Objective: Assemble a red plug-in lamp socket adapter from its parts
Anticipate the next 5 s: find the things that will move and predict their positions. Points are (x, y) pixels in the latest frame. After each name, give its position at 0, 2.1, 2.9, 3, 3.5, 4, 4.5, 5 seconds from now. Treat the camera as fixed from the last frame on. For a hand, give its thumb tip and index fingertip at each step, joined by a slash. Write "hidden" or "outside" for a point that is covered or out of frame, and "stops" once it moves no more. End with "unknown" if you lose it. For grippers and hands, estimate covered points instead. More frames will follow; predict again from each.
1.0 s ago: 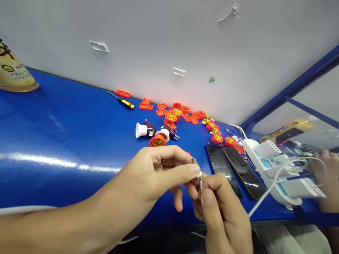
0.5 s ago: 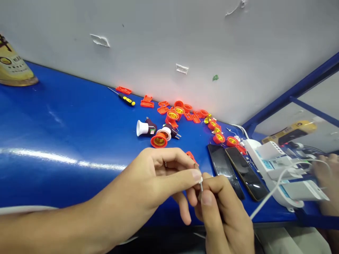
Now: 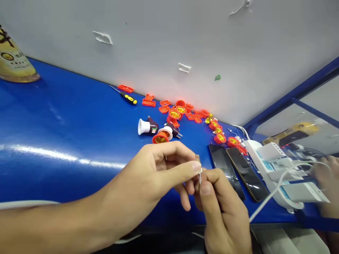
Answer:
two-prong plug insert with white holder: (200, 171) (187, 176) (187, 177) (186, 178) (185, 179) (187, 181) stops
red adapter housing with white switch: hidden (174, 173) (178, 175) (178, 176) (176, 175) (178, 176) (179, 178) (179, 179)
left hand: (218, 168)/(202, 177) (129, 170)/(141, 171) (170, 171)/(175, 176) (170, 171)/(173, 177) (169, 174)/(184, 175) (168, 174)/(185, 181) (168, 172)/(185, 176) (165, 174)/(183, 178)
right hand: (201, 181)/(191, 196) (194, 174)/(192, 176) (192, 176)/(188, 178) (193, 176)/(189, 178) (195, 177)/(188, 175) (195, 179)/(189, 182) (194, 179)/(191, 183) (195, 186)/(191, 186)

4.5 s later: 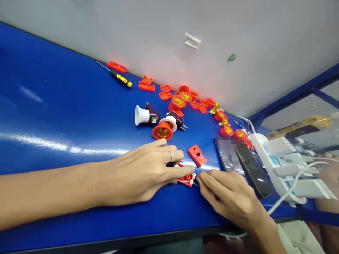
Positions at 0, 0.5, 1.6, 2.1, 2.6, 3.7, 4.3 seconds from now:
two-prong plug insert with white holder: (194, 179) (193, 180) (190, 183) (190, 184) (189, 184) (185, 187) (185, 187)
red adapter housing with white switch: (185, 177) (184, 178) (182, 184) (182, 185) (181, 184) (175, 186) (171, 190)
left hand: (171, 170)/(191, 174) (168, 171)/(189, 176) (172, 179)/(187, 180) (174, 179)/(178, 186) (177, 177)/(171, 187) (167, 173)/(172, 180) (166, 191)/(164, 188)
right hand: (202, 178)/(198, 182) (203, 187)/(197, 184) (202, 191)/(208, 208) (200, 192)/(209, 206) (196, 186)/(205, 201) (199, 190)/(192, 182) (210, 188)/(202, 181)

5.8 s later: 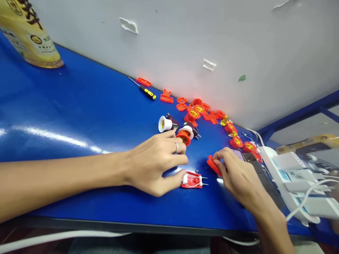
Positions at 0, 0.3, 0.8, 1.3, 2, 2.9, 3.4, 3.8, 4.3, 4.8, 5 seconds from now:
red adapter cover with holes: (215, 166) (196, 180) (190, 180) (190, 180) (191, 181) (193, 180) (191, 181) (191, 182) (192, 180) (188, 177) (189, 177)
left hand: (184, 168)/(185, 171) (181, 191)/(175, 175) (183, 191)/(176, 176) (183, 193)/(176, 177) (183, 193)/(176, 176) (184, 190)/(177, 176) (184, 192)/(177, 177) (185, 192)/(177, 177) (187, 188)/(181, 175) (185, 184)/(182, 175) (186, 187)/(182, 174)
right hand: (217, 159)/(214, 163) (208, 177)/(196, 179) (199, 179)/(189, 179) (199, 178)/(188, 179) (200, 180)/(188, 179) (205, 180)/(191, 180) (201, 182)/(188, 181) (198, 176)/(187, 179) (194, 171)/(189, 176) (193, 173)/(190, 174) (193, 172)/(191, 174)

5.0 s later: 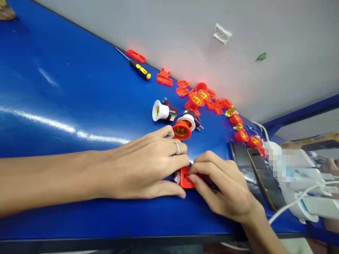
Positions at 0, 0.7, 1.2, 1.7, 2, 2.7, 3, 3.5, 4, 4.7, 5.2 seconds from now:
red adapter housing with white switch: (182, 179) (185, 181) (180, 184) (180, 185) (180, 185) (182, 188) (183, 187) (183, 188) (185, 188) stops
red adapter cover with holes: (187, 178) (206, 167) (187, 182) (186, 183) (185, 184) (186, 185) stops
left hand: (183, 189)/(178, 174) (180, 189)/(168, 177) (181, 189)/(166, 179) (180, 192)/(165, 179) (180, 194)/(166, 180) (175, 194)/(169, 182) (175, 185)/(169, 179) (175, 188)/(168, 181) (178, 190)/(167, 180) (179, 191)/(167, 183) (179, 191)/(167, 184)
right hand: (193, 173)/(190, 176) (212, 165)/(206, 169) (200, 178)/(187, 180) (204, 181)/(185, 180) (201, 180)/(184, 179) (197, 180)/(186, 180) (199, 179)/(187, 183) (199, 182)/(187, 184) (201, 179)/(188, 185) (199, 182)/(187, 188) (200, 183)/(192, 187)

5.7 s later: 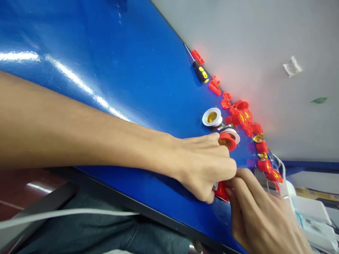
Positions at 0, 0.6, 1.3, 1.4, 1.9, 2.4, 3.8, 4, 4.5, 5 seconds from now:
red adapter housing with white switch: (220, 193) (221, 192) (220, 191) (220, 191) (220, 187) (215, 181) (225, 194) (226, 194) (236, 186) (225, 189)
red adapter cover with holes: (224, 190) (224, 190) (223, 189) (223, 189) (223, 185) (221, 179) (226, 188) (228, 189) (241, 185) (226, 187)
left hand: (211, 190)/(204, 181) (212, 188)/(205, 181) (212, 188)/(205, 181) (213, 188)/(205, 181) (217, 189)/(209, 177) (215, 180)/(208, 174) (235, 189)/(213, 187) (238, 189)/(213, 189) (251, 200)/(237, 177) (225, 190)/(226, 180)

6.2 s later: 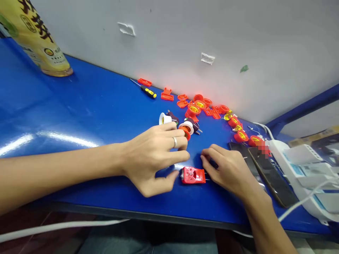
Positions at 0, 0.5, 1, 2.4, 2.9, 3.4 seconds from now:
two-prong plug insert with white holder: (207, 176) (207, 176) (207, 176) hidden (214, 170) (191, 160)
red adapter housing with white switch: (193, 177) (193, 177) (193, 177) (199, 166) (205, 191) (193, 178)
red adapter cover with holes: (194, 174) (194, 174) (194, 174) (201, 169) (203, 192) (190, 178)
small silver screw: hidden hidden hidden (206, 157) (212, 182) (196, 167)
left hand: (176, 168)/(183, 166) (175, 146)/(178, 149) (183, 149)/(186, 147) (204, 156)/(203, 173) (217, 185)/(215, 200) (202, 166)/(207, 176)
right hand: (205, 155)/(201, 157) (212, 156)/(206, 158) (214, 156)/(210, 158) (213, 153)/(209, 150) (272, 120)/(237, 113) (280, 119)/(254, 129)

